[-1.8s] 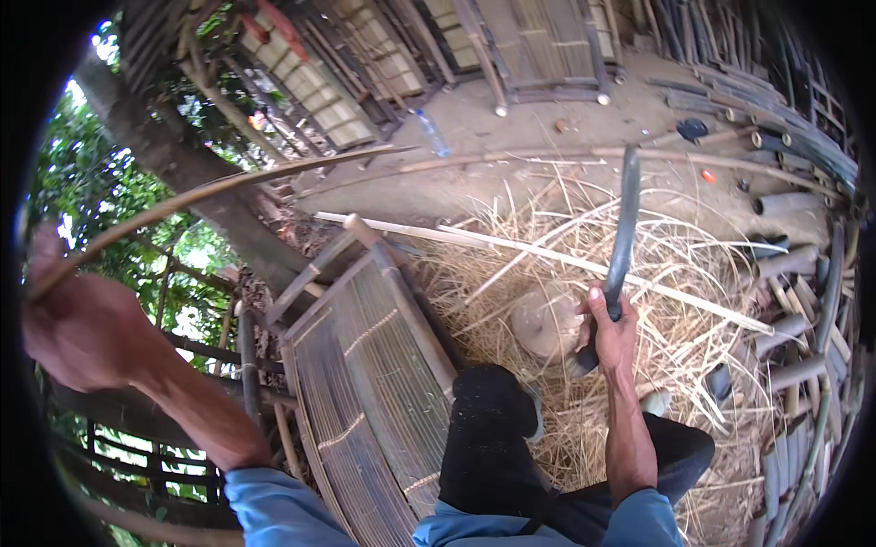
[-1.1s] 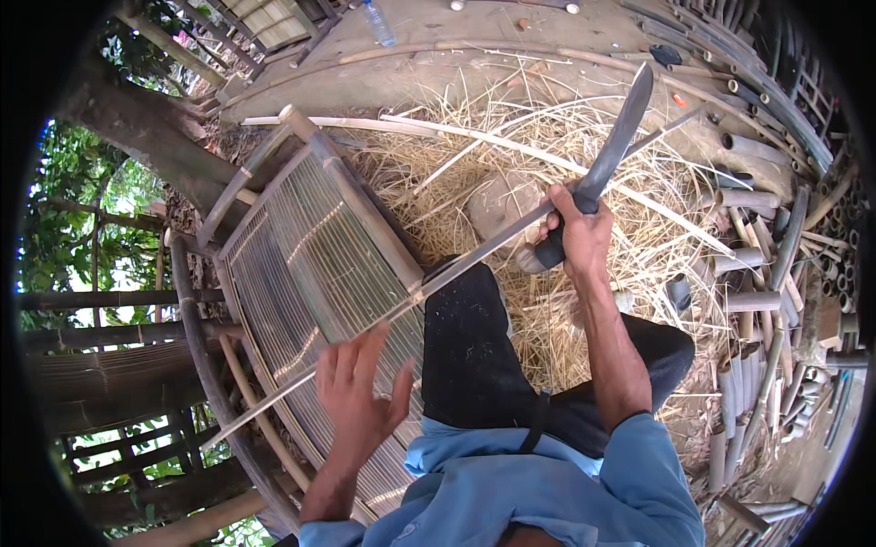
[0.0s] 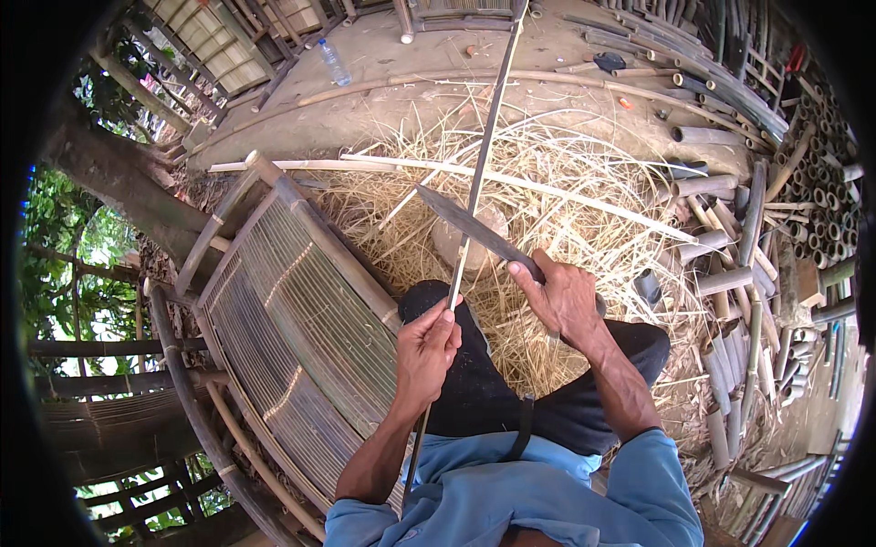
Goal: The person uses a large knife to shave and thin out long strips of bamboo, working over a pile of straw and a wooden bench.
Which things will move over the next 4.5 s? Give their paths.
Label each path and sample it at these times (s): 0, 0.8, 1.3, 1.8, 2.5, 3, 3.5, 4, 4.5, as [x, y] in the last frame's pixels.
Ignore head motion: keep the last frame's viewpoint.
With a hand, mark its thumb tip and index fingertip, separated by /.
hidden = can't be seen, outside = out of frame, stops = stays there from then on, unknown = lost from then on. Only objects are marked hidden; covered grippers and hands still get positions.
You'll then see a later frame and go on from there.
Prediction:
large knife with black handle: [490, 242] [518, 214] [553, 192] [465, 297] [575, 167] [503, 254] [603, 146] [465, 312] [477, 305]
long bamboo strip with dark skin: [463, 257] [507, 226] [508, 263] [503, 261] [527, 253] [493, 257] [543, 280] [477, 288] [496, 262]
left hand: [451, 313]/[459, 298] [446, 379]/[457, 373] [451, 391]/[458, 378] [468, 365]/[477, 352] [440, 403]/[451, 401] [459, 362]/[472, 356] [432, 461]/[435, 465] [462, 353]/[468, 331] [440, 392]/[446, 383]
right hand: [510, 276]/[535, 276] [535, 243]/[560, 248] [575, 216]/[589, 228] [502, 310]/[535, 304] [596, 201]/[604, 208] [527, 278]/[549, 281] [618, 177]/[635, 205] [501, 323]/[530, 317] [518, 313]/[541, 299]

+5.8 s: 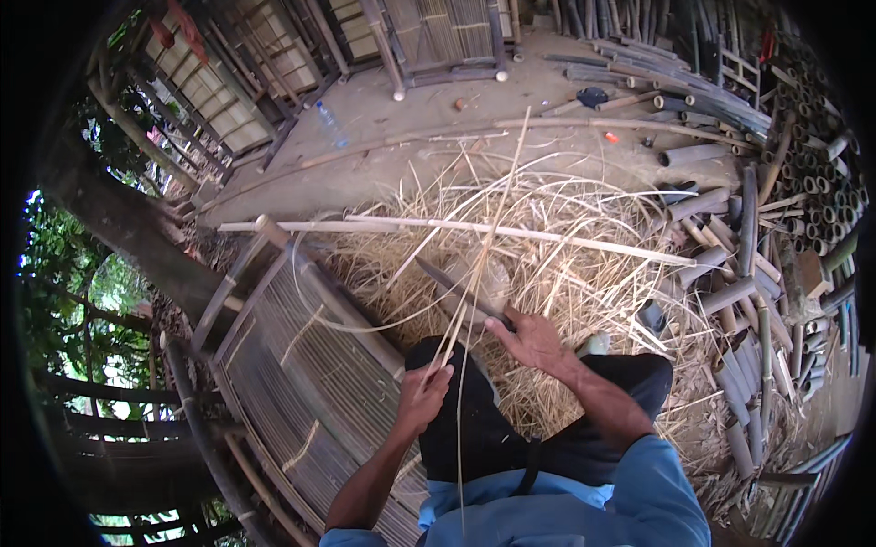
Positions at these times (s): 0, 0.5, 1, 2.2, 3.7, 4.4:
large knife with black handle: [465, 295] [488, 308] [461, 375] [623, 200] hidden [553, 246]
long bamboo strip with dark skin: [472, 284] [472, 315] [469, 323] [476, 351] [498, 363] [414, 309]
left hand: [447, 368]/[452, 368] [442, 405]/[447, 403] [434, 419]/[438, 415] [390, 506]/[393, 507] [424, 497]/[421, 501] [394, 339]/[392, 318]
right hand: [484, 328]/[504, 324] [507, 347]/[530, 330] [489, 381]/[517, 370] [629, 222]/[641, 244] [609, 261]/[620, 249] [531, 249]/[517, 266]

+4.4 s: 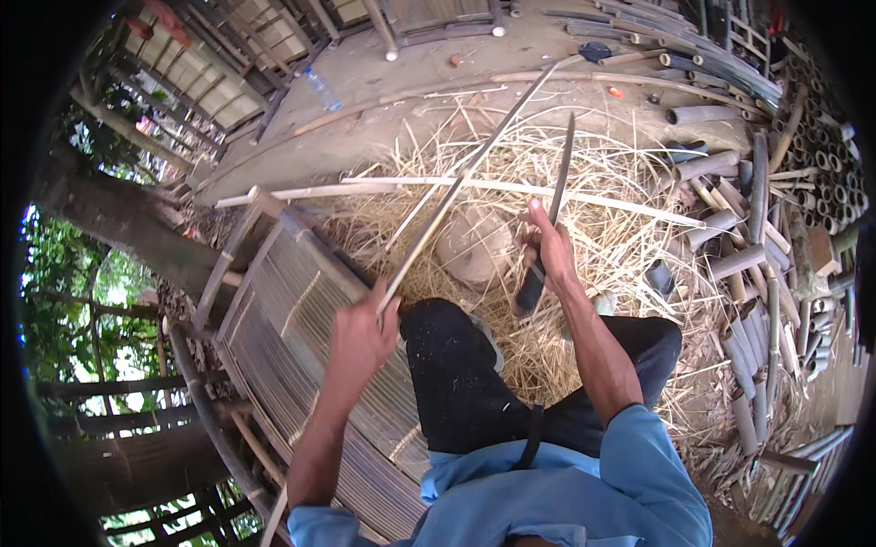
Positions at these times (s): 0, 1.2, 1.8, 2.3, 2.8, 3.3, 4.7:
large knife with black handle: [557, 198] [482, 318] [505, 312] [435, 338] [431, 330] [392, 391] [403, 355]
long bamboo strip with dark skin: [407, 267] [331, 398] [358, 370] [374, 377] [388, 374] [390, 366] [375, 366]
left hand: [386, 300]/[383, 277] [152, 486]/[179, 462] [226, 495]/[265, 456] [247, 512]/[287, 482] [261, 519]/[304, 488] [258, 500]/[292, 486] [241, 512]/[284, 489]
right hand: [533, 201]/[518, 220] [468, 346]/[473, 341] [519, 360]/[512, 327] [479, 367]/[487, 332] [473, 368]/[481, 355] [478, 379]/[479, 361] [455, 381]/[462, 369]

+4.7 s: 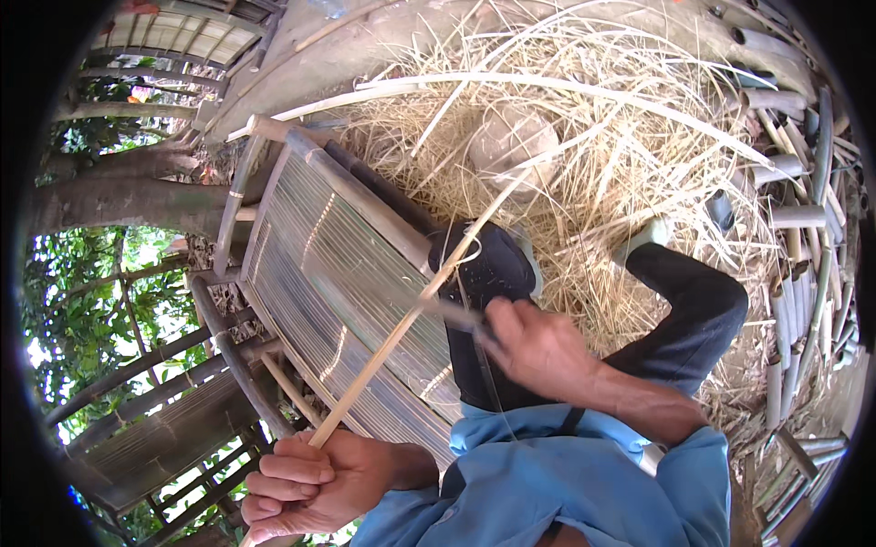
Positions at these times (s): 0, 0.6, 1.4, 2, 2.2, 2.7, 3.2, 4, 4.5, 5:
large knife with black handle: [431, 306] [548, 221] [378, 395] [454, 280] [494, 216] [554, 190] [541, 190] [561, 166] [555, 150] [543, 143]
long bamboo strip with dark skin: [390, 342] [434, 285] [428, 327] [439, 315] [452, 295] [454, 251] [458, 243] [455, 234] [473, 209] [499, 202]
left hand: [253, 538]/[291, 511] [236, 530]/[274, 515] outside/[312, 536] outside/[319, 538] [281, 546]/[313, 522] [253, 458]/[288, 430] [246, 406]/[279, 379] [182, 408]/[229, 373] [253, 295]/[311, 259] [321, 229]/[373, 205]
right hand: [495, 338]/[504, 325] [553, 236]/[562, 229] [497, 392]/[505, 366] [524, 306]/[539, 297] [539, 253]/[549, 243] [570, 208]/[577, 203] [544, 212]/[553, 205] [581, 191]/[588, 183] [572, 177]/[582, 173] [563, 168]/[573, 161]

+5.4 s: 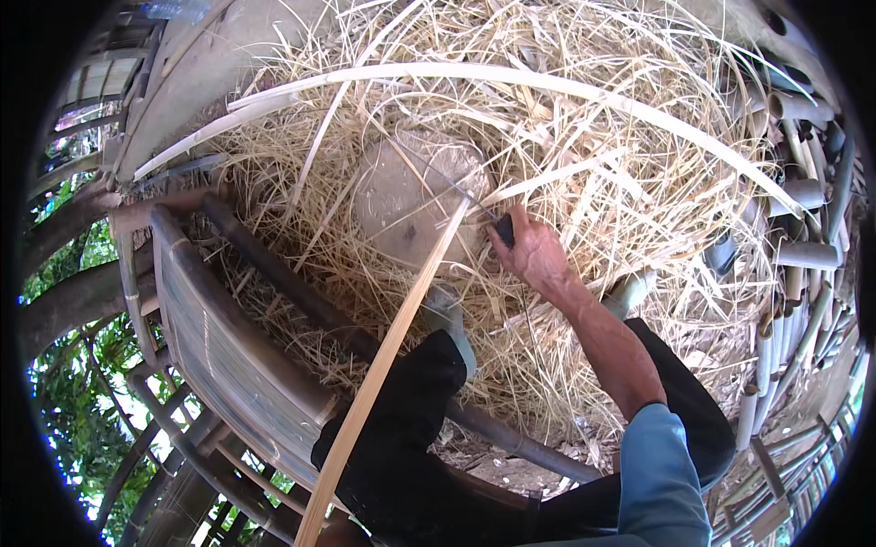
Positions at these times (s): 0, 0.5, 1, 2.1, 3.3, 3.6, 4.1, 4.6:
large knife with black handle: [460, 189] [453, 189] [457, 184] outside outside outside outside [623, 462]
long bamboo strip with dark skin: [376, 376] [350, 398] [306, 453] [258, 542] outside outside [230, 491] [295, 510]
right hand: [493, 232]/[509, 222] [499, 238]/[516, 228] [495, 246]/[516, 232] [533, 507]/[594, 501] outside outside outside [578, 479]/[589, 454]

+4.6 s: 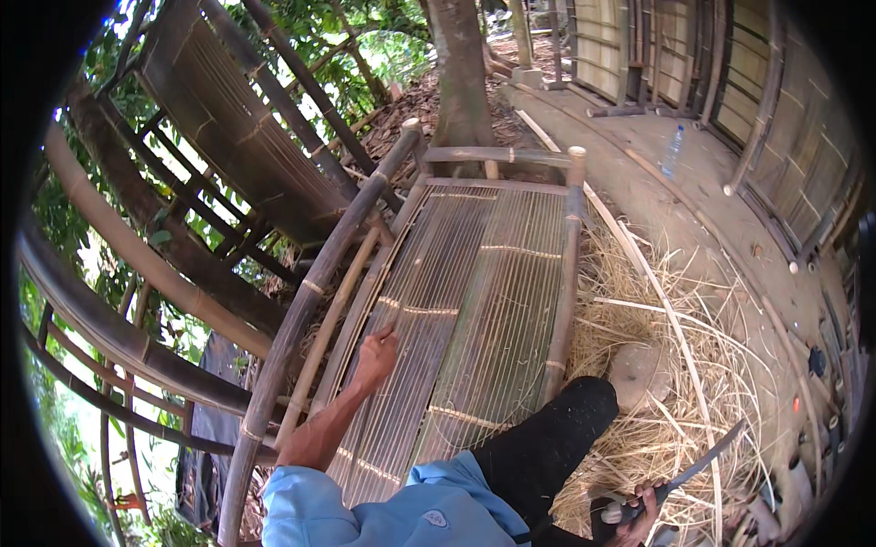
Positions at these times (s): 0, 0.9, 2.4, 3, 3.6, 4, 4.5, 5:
large knife with black handle: [684, 476] [668, 430] [626, 380] [623, 378] [608, 358] [568, 256] [420, 180] [436, 198]
long bamboo strip with dark skin: [383, 335] [363, 307] [370, 314] [366, 304] [363, 311] [384, 298] [395, 277] [394, 281]
pale bamboo strip: hidden [334, 288] [420, 285] stops
left hand: [396, 334]/[395, 329] [345, 287]/[350, 292] [388, 291]/[382, 296] [404, 332]/[394, 321] [387, 305]/[373, 294] [405, 277]/[391, 277] [411, 283]/[393, 277] [412, 284]/[394, 278]
right hand: [650, 489]/[660, 481] [637, 455]/[644, 445] [602, 413]/[610, 411] [591, 414]/[602, 410] [591, 403]/[602, 403] [581, 282]/[580, 259] [436, 168]/[431, 170] [452, 196]/[444, 194]

